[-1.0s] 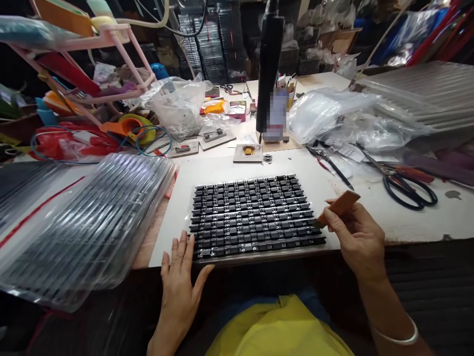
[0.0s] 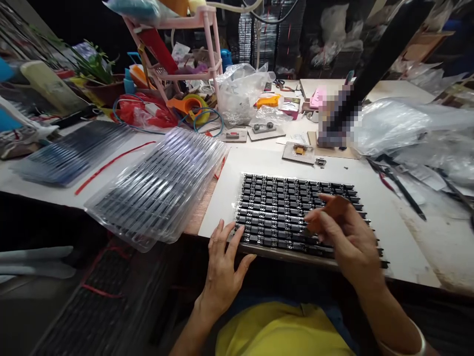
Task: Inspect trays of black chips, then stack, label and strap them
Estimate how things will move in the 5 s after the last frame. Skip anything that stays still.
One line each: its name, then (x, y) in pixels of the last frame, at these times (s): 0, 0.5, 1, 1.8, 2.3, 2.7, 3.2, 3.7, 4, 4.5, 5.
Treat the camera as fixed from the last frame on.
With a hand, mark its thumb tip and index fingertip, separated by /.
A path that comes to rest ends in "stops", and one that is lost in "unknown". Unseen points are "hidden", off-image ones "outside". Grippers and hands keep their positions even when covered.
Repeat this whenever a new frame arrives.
orange-handled knife: (330, 212) (260, 201) (257, 204) (387, 153) (383, 164) (384, 163) (366, 168) (367, 167) (390, 162) (373, 171) (381, 168)
tray of black chips: (298, 216) (298, 216) (298, 216) (304, 217) (301, 220) (293, 219) (293, 219) (293, 219) (293, 215) (294, 207) (290, 201)
left hand: (247, 252)/(243, 229) (247, 252)/(246, 231) (247, 250)/(246, 231) (236, 196)/(237, 183) (259, 196)/(251, 172) (252, 194)/(252, 172) (250, 193)/(251, 173) (252, 191)/(251, 171) (251, 189)/(249, 168) (252, 184)/(239, 167) (248, 197)/(239, 178)
right hand: (320, 214)/(316, 198) (255, 206)/(258, 182) (253, 211)/(254, 190) (370, 155)/(399, 136) (372, 164)/(391, 147) (377, 160)/(386, 149) (362, 167)/(365, 158) (364, 165)/(368, 158) (382, 161)/(388, 152) (367, 168)/(376, 164) (378, 164)/(385, 159)

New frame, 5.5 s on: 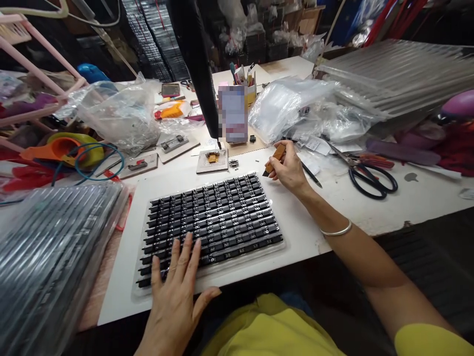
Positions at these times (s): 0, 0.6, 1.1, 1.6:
orange-handled knife: (275, 159) (276, 158) (293, 201) (297, 201)
left hand: (214, 280)/(199, 243) (183, 280)/(171, 254) (160, 289)/(132, 267) (158, 293)/(133, 271)
right hand: (271, 158)/(274, 146) (272, 158)/(276, 142) (285, 202)/(294, 179) (287, 204)/(305, 179)

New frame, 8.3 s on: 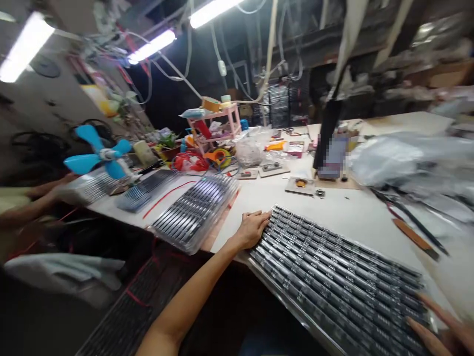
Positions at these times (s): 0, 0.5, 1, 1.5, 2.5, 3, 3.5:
tray of black chips: (333, 282) (369, 284) outside outside outside hidden hidden
clear ribbed tray lid: (333, 278) (367, 280) outside outside outside hidden hidden

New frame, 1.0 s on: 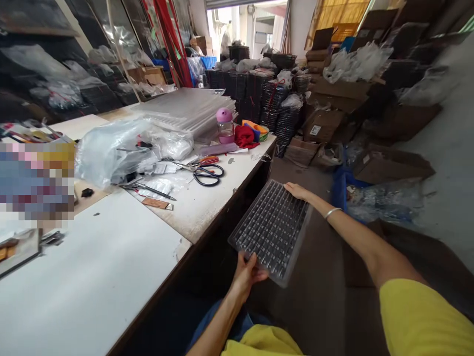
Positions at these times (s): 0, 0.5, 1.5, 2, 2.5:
tray of black chips: (273, 229) (270, 223) (284, 229) hidden hidden
clear ribbed tray lid: (273, 227) (270, 221) (283, 228) hidden hidden
left hand: (258, 249)/(253, 252) (241, 235)/(242, 236) unknown

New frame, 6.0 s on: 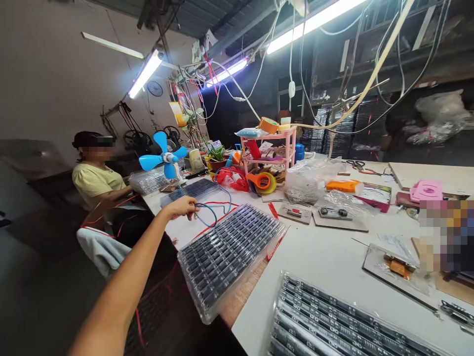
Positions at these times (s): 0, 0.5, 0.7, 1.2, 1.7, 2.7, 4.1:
clear tray lid with green sticker: hidden hidden hidden outside outside (215, 251) (219, 261)
coiled blue cable: (213, 206) (206, 199) (203, 196) stops

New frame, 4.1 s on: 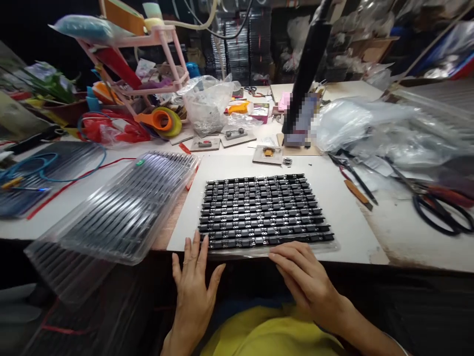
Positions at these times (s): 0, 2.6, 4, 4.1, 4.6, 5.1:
left hand: (218, 262)/(207, 237) (190, 213)/(192, 206) unknown
right hand: (286, 269)/(269, 258) (323, 174)/(309, 168) (339, 203)/(327, 193) (342, 212)/(331, 203) (322, 210)/(322, 200) (337, 211)/(328, 200)

